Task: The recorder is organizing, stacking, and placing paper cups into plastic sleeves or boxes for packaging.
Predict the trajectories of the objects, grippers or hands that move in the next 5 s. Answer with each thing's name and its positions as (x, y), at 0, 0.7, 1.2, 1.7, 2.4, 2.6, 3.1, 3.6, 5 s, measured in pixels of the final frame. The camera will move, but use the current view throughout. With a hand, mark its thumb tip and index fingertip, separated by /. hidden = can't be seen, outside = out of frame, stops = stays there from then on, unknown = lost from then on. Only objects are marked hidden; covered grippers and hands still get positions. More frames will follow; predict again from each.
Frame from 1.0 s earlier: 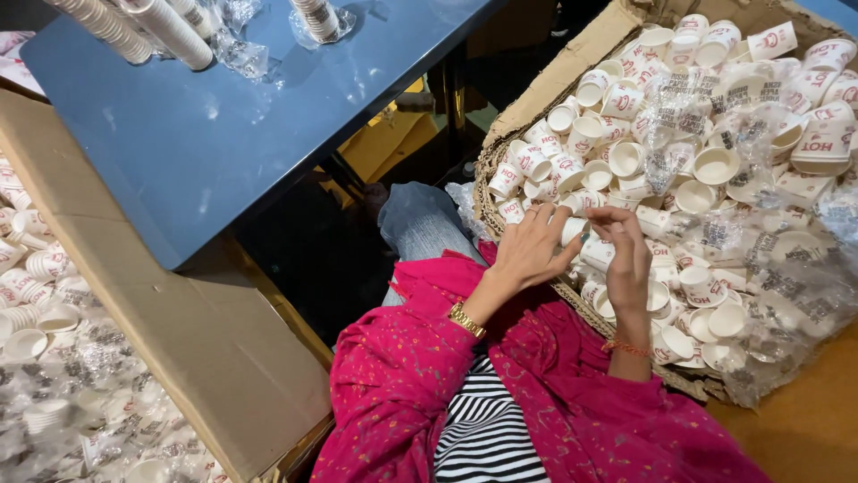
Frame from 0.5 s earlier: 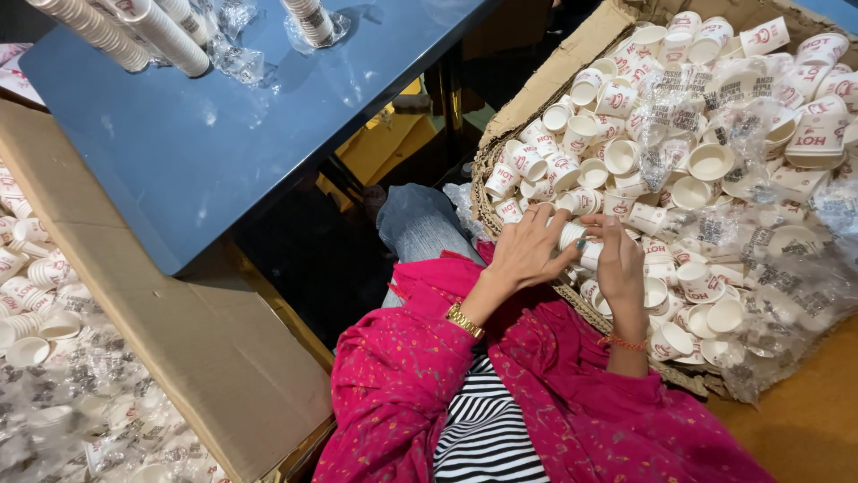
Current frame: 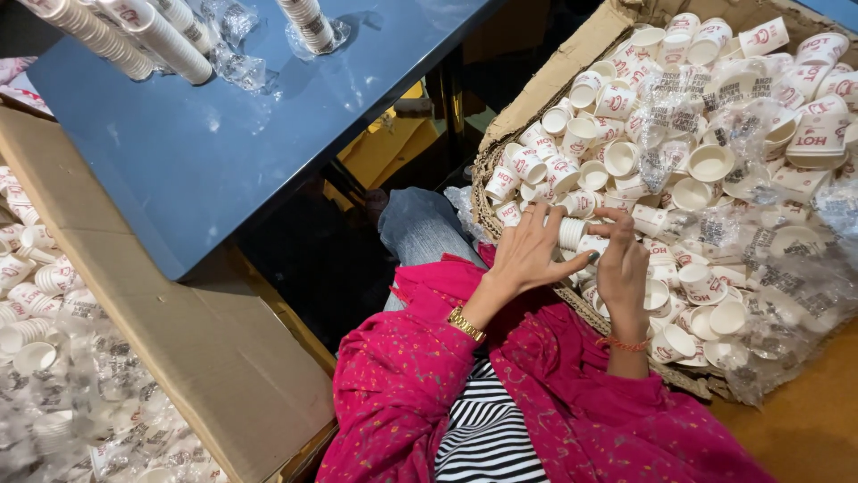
left hand: (592, 259)/(560, 211) (588, 267)/(573, 220) (585, 259)/(563, 216) (585, 259)/(561, 218) (586, 253)/(562, 210) (584, 250)/(562, 211) (579, 250)/(556, 212) stops
right hand: (629, 218)/(596, 215) (634, 222)/(596, 214) (612, 225)/(605, 216) (588, 265)/(592, 235) (601, 231)/(612, 228) (628, 224)/(628, 229) (717, 426)/(602, 370) (596, 263)/(606, 245) (605, 237)/(622, 237)

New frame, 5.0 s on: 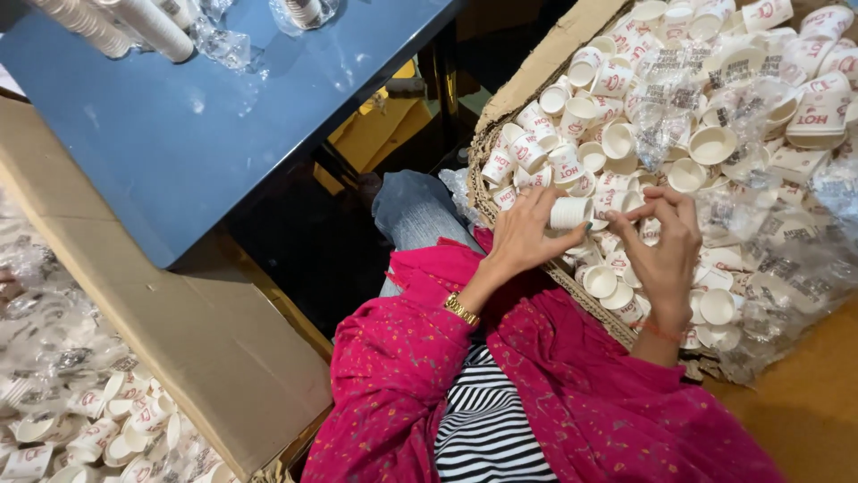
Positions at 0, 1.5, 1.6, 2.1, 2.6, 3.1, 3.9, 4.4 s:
white paper cup with red print: hidden hidden hidden hidden hidden hidden (607, 225) (626, 196)
right hand: (612, 218)/(629, 218) (596, 238)/(600, 207) (594, 240)/(604, 206) (604, 221)/(621, 199) (604, 225)/(608, 205) (596, 241)/(603, 228) (606, 234)/(621, 214) (622, 209)/(639, 188)

